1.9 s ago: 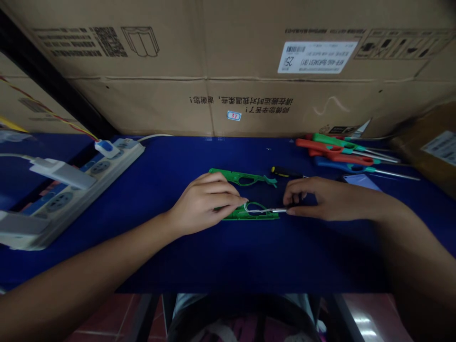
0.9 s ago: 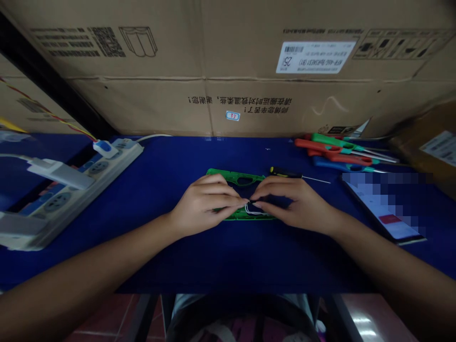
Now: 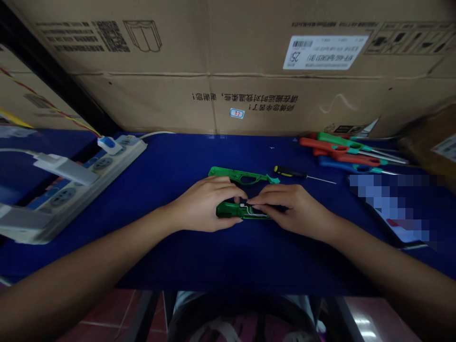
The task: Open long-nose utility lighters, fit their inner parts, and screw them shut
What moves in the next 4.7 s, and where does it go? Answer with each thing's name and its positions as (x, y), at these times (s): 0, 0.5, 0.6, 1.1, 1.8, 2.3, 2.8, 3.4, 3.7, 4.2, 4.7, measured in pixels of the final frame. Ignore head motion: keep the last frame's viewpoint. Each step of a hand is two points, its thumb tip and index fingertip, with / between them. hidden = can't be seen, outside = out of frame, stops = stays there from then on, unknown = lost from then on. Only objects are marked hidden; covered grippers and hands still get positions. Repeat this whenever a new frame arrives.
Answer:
right hand: (259, 207)/(245, 209) (257, 211)/(248, 215) (257, 211)/(251, 216) (261, 221)/(243, 211) (289, 220)/(289, 214) (288, 216)/(290, 218) (288, 210)/(292, 219) (276, 211)/(276, 214) (272, 211)/(282, 213) (267, 214)/(264, 211) (275, 210)/(269, 211)

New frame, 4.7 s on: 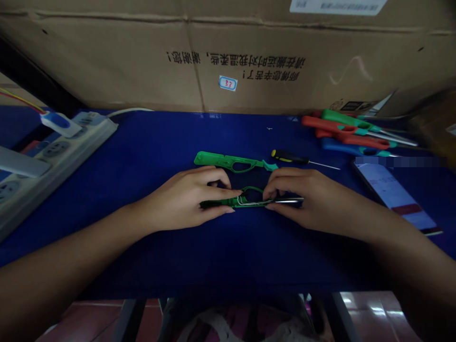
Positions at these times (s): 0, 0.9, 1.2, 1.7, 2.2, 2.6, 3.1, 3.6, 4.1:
right hand: (271, 202)/(265, 203) (268, 204)/(265, 203) (272, 207)/(267, 206) (275, 203)/(273, 208) (273, 205)/(272, 205) (278, 205)/(272, 204) (278, 203)/(271, 204) (276, 202)/(268, 209) (274, 205)/(271, 204)

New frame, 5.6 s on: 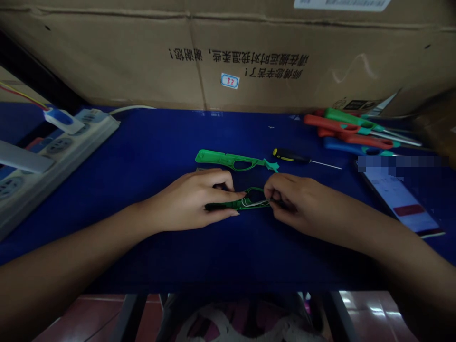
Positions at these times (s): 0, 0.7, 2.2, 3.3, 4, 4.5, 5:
right hand: (276, 204)/(273, 204) (272, 203)/(264, 200) (269, 205)/(265, 204) (270, 205)/(268, 206) (276, 200)/(269, 201) (273, 207)/(266, 208) (274, 208)/(264, 206)

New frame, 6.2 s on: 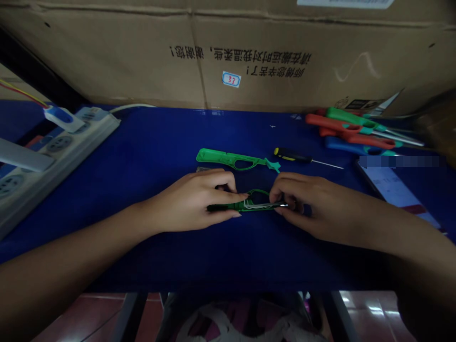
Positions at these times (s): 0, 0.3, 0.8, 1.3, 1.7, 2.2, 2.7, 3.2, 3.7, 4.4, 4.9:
left hand: (239, 211)/(252, 200) (238, 211)/(252, 199) (235, 212)/(252, 209) (235, 212)/(253, 211) (235, 213)/(251, 214) (236, 215)/(249, 218) (237, 218)/(250, 220) (237, 218)/(252, 220) (240, 219)/(253, 219) (240, 220)/(253, 221) (238, 214)/(251, 214)
right hand: (282, 208)/(274, 209) (277, 201)/(274, 209) (278, 209)/(275, 212) (268, 204)/(269, 205) (269, 204)/(264, 210) (271, 207)/(264, 214) (270, 210)/(263, 218) (279, 211)/(271, 219) (279, 214)/(272, 222) (269, 216)/(268, 222) (272, 174)/(273, 162)

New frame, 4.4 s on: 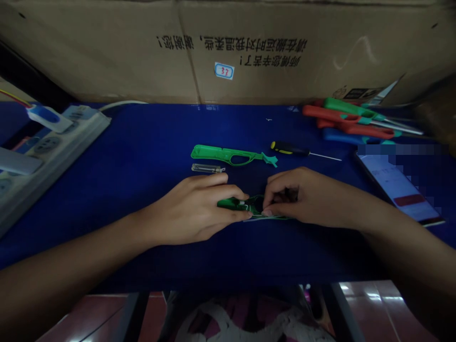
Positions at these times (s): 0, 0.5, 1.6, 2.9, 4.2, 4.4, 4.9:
small teal lighter trigger: (270, 160) (270, 160) (246, 184) (259, 197) (254, 196) stops
left hand: (237, 216)/(250, 217) (235, 210)/(248, 210) (244, 207)/(248, 178) (238, 212)/(248, 199) stops
right hand: (267, 211)/(266, 217) (269, 168)/(270, 157) (257, 189)/(261, 186) (275, 197)/(276, 207) (268, 197)/(269, 206) (269, 198)/(267, 209) (270, 193)/(271, 204)

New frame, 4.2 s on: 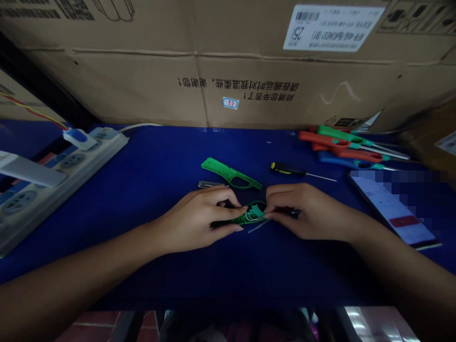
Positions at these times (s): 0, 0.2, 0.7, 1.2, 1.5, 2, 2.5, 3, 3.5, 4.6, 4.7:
right hand: (270, 214)/(270, 223) (271, 215)/(269, 226) (272, 211)/(272, 221) (275, 212)/(271, 221) (273, 215)/(272, 224) (278, 216)/(271, 228) (271, 218)/(269, 225) (280, 215)/(270, 227) (278, 211)/(275, 222) (281, 214)/(280, 225) (281, 215)/(280, 225)

